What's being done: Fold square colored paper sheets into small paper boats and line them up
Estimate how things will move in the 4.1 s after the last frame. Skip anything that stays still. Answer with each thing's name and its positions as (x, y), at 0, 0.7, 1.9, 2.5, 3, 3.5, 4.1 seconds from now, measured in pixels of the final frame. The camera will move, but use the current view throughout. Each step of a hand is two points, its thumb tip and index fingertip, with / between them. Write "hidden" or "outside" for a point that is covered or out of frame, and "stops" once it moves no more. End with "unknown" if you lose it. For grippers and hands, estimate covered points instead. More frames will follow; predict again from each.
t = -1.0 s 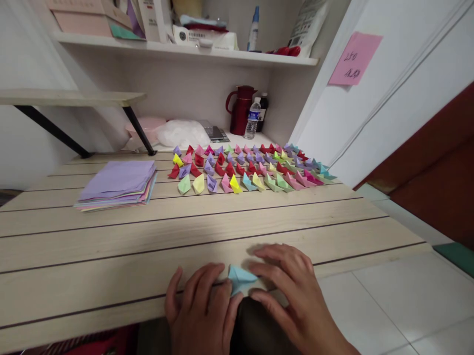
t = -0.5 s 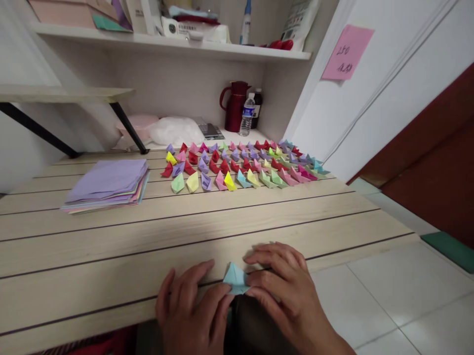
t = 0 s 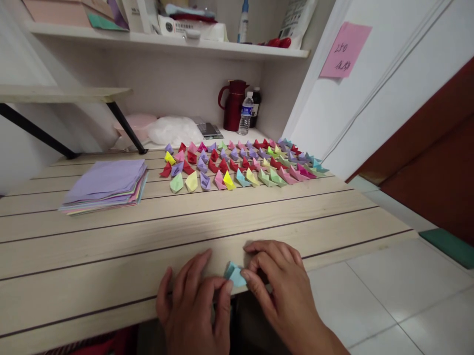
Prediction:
light blue folded paper: (235, 275) (233, 275) (234, 276) (232, 281) (255, 262) (237, 253) (241, 297)
left hand: (224, 287)/(225, 289) (226, 276)/(222, 283) (210, 314)/(229, 277) (208, 307)/(226, 279) (222, 315)/(194, 258) unknown
right hand: (247, 268)/(252, 277) (242, 268)/(253, 279) (259, 302)/(237, 279) (252, 294)/(237, 283) (265, 272)/(261, 279) (251, 264)/(246, 274) (249, 293)/(228, 249)

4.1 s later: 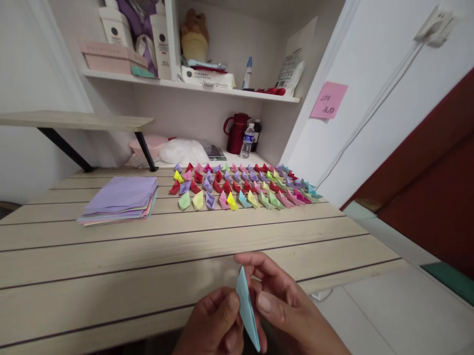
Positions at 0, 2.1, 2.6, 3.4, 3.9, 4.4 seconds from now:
light blue folded paper: (247, 308) (245, 304) (239, 296) (230, 291) stops
right hand: (256, 298)/(237, 263) (236, 305)/(251, 307) (252, 304)/(239, 302) (243, 289)/(238, 296) (242, 293)/(230, 284) (252, 295)/(231, 287)

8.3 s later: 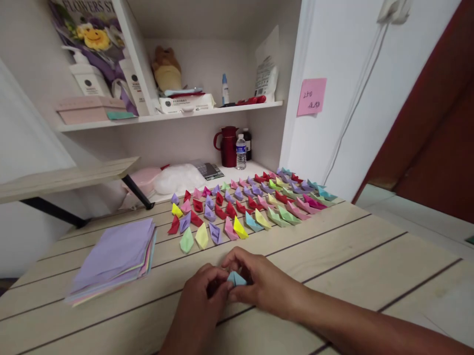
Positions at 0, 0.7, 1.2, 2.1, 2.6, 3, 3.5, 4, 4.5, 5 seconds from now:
light blue folded paper: (236, 280) (229, 256) (231, 255) (225, 300) (231, 298) (226, 289) (230, 293) stops
left hand: (230, 283)/(233, 290) (213, 260)/(217, 269) (221, 269)/(228, 276) (208, 286)/(211, 323) (225, 294)/(216, 333) (220, 298)/(211, 335) (225, 300)/(219, 326) (227, 301)/(224, 318) (226, 302)/(229, 311) (226, 304)/(222, 323)
right hand: (233, 302)/(225, 275) (231, 251)/(238, 257) (232, 250)/(237, 256) (234, 296)/(235, 302) (242, 294)/(234, 298) (239, 306)/(229, 276) (241, 304)/(229, 278) (246, 304)/(229, 277) (249, 308)/(239, 304) (247, 305)/(235, 304)

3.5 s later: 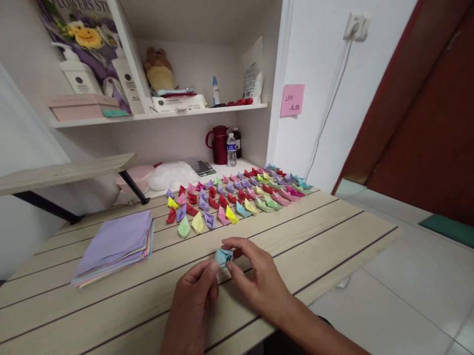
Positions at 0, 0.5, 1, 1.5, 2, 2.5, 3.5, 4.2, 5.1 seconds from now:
left hand: (220, 261)/(216, 283) (221, 263)/(219, 279) (221, 265)/(223, 276) (221, 264)/(218, 283) (221, 261)/(214, 287) (222, 264)/(216, 286) (220, 261)/(214, 284) (222, 262)/(215, 285) (222, 263)/(218, 263)
right hand: (233, 265)/(223, 245) (237, 266)/(223, 245) (239, 267)/(231, 263) (237, 266)/(228, 263) (236, 267)/(224, 260) (237, 267)/(225, 261) (237, 272)/(223, 262) (239, 271)/(224, 263) (234, 259)/(222, 260)

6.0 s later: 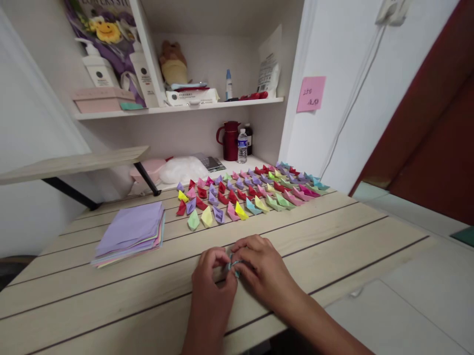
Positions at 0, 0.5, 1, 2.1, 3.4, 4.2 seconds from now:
light blue folded paper: (231, 263) (233, 266) (237, 267) (245, 272) (242, 268) (251, 272)
left hand: (231, 270)/(230, 265) (231, 264)/(232, 260) (233, 269)/(234, 269) (234, 269)/(242, 274) (237, 274)/(240, 272) (239, 274)/(245, 274)
right hand: (238, 262)/(231, 265) (238, 262)/(232, 266) (242, 263)/(235, 266) (251, 271)/(241, 262) (247, 266)/(241, 267) (262, 266)/(255, 250)

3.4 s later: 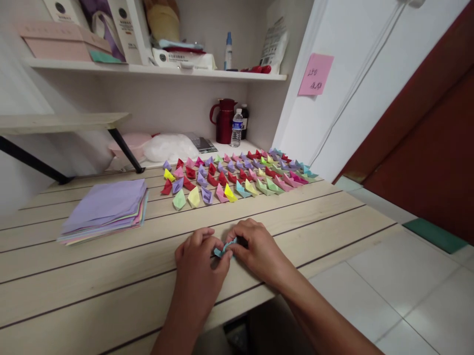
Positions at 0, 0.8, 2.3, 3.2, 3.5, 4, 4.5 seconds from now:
light blue folded paper: (225, 248) (234, 252) (230, 252) (223, 248) (225, 251) (227, 252) (238, 253)
left hand: (220, 254)/(223, 251) (222, 253)/(228, 254) (221, 252)/(223, 255) (214, 249)/(222, 250) (217, 250)/(223, 253) (216, 250)/(225, 251) (229, 252)/(240, 252)
right hand: (231, 246)/(225, 247) (246, 246)/(241, 231) (248, 248)/(236, 252) (247, 255)/(217, 256) (245, 252)/(227, 255) (237, 259)/(230, 229) (234, 256)/(229, 249)

